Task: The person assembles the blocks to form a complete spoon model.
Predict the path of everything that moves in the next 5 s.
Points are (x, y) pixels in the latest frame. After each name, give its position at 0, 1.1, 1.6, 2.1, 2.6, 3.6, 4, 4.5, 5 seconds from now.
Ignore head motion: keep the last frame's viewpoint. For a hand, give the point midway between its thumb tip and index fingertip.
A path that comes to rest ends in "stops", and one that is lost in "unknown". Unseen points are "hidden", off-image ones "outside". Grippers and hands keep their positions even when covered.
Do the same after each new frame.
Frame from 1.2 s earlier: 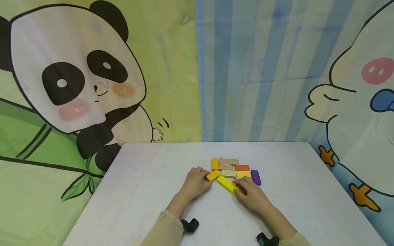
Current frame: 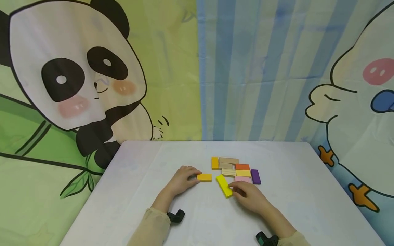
long bright yellow block: (224, 186) (223, 186) (210, 192) (207, 193) stops
left hand: (199, 178) (200, 177) (200, 177) (200, 177) (200, 177) (207, 180) (207, 180) (209, 186) (208, 185)
right hand: (229, 191) (220, 189) (207, 193) (203, 195) (202, 195) (210, 184) (236, 179) (240, 183) (236, 187)

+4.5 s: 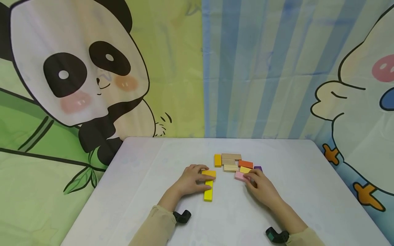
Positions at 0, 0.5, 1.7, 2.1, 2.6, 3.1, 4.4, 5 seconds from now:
pink block: (241, 176) (240, 180) (233, 182) (213, 195) (210, 202) (209, 206) stops
right hand: (243, 181) (239, 185) (229, 184) (210, 197) (205, 204) (204, 209) (256, 174) (257, 173)

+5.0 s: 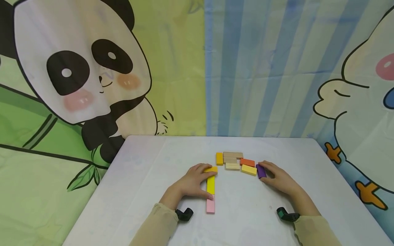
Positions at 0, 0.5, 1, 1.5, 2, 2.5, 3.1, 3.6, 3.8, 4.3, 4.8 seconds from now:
purple block: (261, 172) (261, 170) (258, 168) (225, 185) (210, 213) (210, 219) stops
right hand: (259, 172) (258, 170) (254, 168) (220, 187) (205, 216) (205, 224) (207, 227) (206, 226) (206, 211) (236, 156) (236, 155)

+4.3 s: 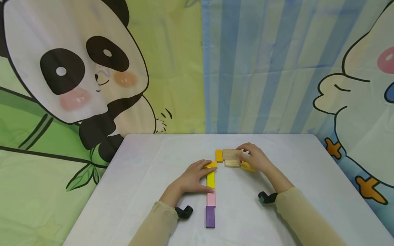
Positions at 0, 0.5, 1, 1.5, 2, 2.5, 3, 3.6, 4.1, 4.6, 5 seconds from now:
long natural wood block: (232, 152) (232, 152) (233, 148) (204, 150) (212, 149) (212, 155) (210, 158) stops
red-orange block: (247, 159) (247, 159) (247, 159) (247, 159) (254, 159) (258, 158) stops
short pale wood block: (232, 163) (232, 163) (232, 163) (238, 161) (244, 158) (247, 157) stops
short orange-yellow block: (219, 156) (219, 156) (219, 156) (222, 153) (225, 149) (227, 146) stops
short darker wood block: (230, 157) (230, 157) (230, 157) (236, 155) (242, 153) stops
right hand: (235, 153) (235, 152) (236, 149) (208, 152) (215, 152) (216, 155) (213, 158) (214, 158) (219, 158) (250, 160) (259, 164)

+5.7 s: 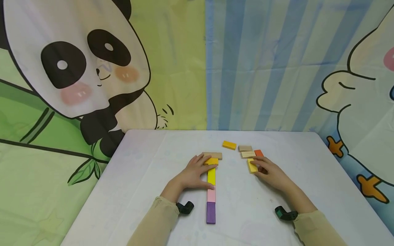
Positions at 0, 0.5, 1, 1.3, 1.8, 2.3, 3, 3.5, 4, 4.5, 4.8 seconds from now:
pale yellow block: (252, 165) (252, 166) (240, 157) (223, 147) (206, 146) stops
right hand: (251, 168) (250, 168) (238, 158) (222, 148) (205, 145) (202, 147) (211, 144) (250, 152) (259, 158) stops

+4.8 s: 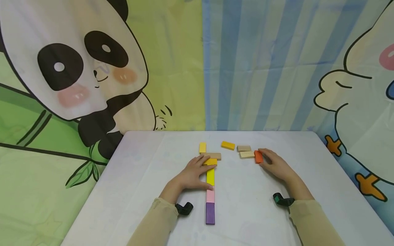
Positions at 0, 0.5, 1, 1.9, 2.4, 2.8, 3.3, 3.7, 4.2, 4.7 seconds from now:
red-orange block: (259, 157) (251, 147) (212, 143) (218, 147) stops
short orange-yellow block: (228, 146) (228, 146) (231, 144) (238, 142) stops
right hand: (258, 157) (250, 148) (212, 141) (217, 147) (217, 148) (218, 148) (232, 147) (254, 153) (255, 158) (254, 157)

